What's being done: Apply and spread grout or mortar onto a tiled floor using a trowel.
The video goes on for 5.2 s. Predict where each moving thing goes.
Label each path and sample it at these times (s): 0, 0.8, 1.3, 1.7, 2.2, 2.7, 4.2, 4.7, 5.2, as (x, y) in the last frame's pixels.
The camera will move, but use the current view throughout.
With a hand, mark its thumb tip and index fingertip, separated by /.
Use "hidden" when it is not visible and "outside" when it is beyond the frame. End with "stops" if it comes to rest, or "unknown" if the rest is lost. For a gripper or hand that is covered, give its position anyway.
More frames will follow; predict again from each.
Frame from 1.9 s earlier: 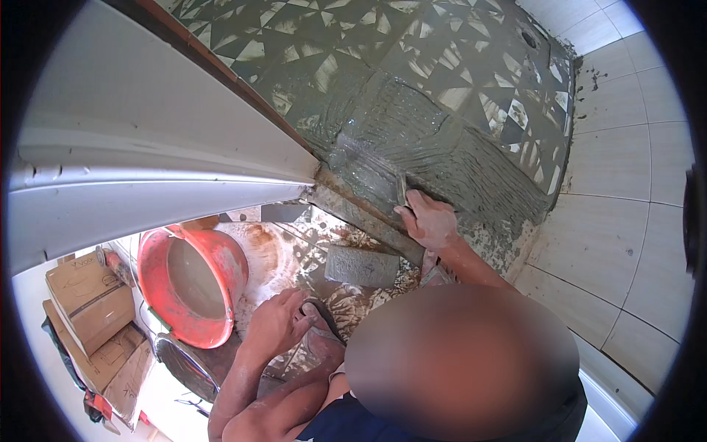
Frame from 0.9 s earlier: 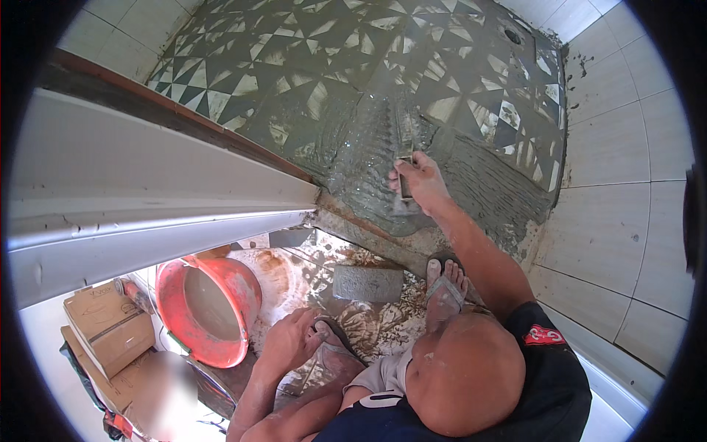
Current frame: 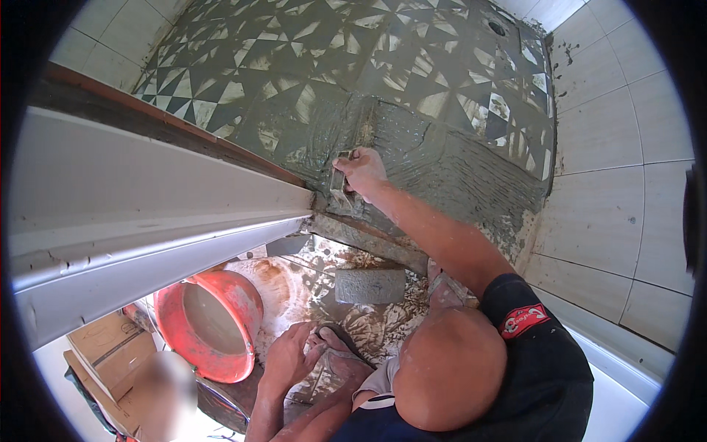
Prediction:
notched metal trowel: (347, 155) (386, 169) (407, 174) (416, 178) (426, 183) (420, 178) (450, 192) (440, 200) (446, 236)
left hand: (323, 348)/(313, 325) (326, 346)/(317, 322) (328, 343)/(320, 319) (329, 343)/(321, 320) (331, 343)/(321, 320) (328, 344)/(319, 320) (334, 343)/(323, 318) stops
right hand: (331, 159)/(342, 169) (369, 176)/(378, 180) (391, 179)/(399, 187) (400, 184)/(407, 192) (407, 193)/(414, 196) (403, 185)/(411, 191) (437, 199)/(445, 205) (452, 232)/(459, 216) (471, 257)/(468, 241)

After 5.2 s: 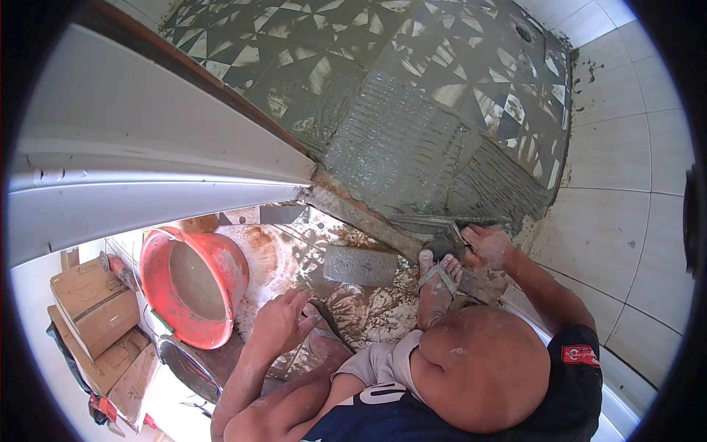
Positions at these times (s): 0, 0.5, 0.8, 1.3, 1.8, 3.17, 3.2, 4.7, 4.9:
notched metal trowel: (444, 228) (406, 211) (371, 180) (374, 184) (375, 174) (389, 165) (398, 159) (371, 183) (376, 175)
right hand: (466, 253)/(466, 237) (433, 235)/(433, 223) (400, 216)/(400, 202) (395, 221)/(399, 208) (394, 208)/(399, 196) (407, 207)/(413, 195) (410, 206)/(417, 194) (388, 218)/(393, 205) (391, 213)/(396, 201)

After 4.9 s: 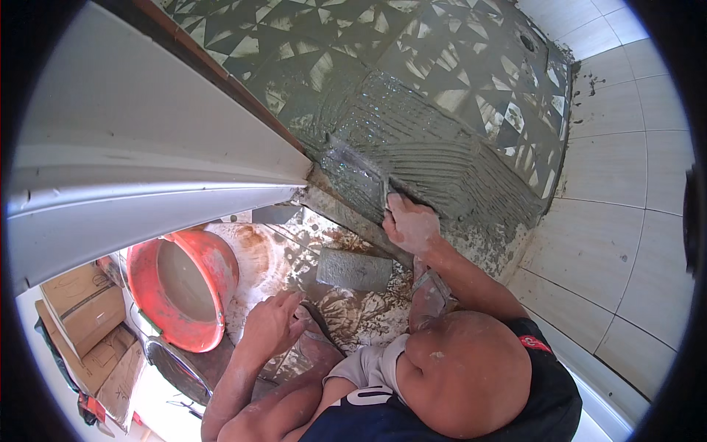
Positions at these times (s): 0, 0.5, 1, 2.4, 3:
notched metal trowel: (373, 177) (376, 174) (391, 170) (416, 152) (427, 162)
right hand: (387, 217)/(392, 204) (393, 212)/(398, 199) (402, 209)/(409, 197) (408, 178)/(416, 174) (409, 181)/(419, 183)

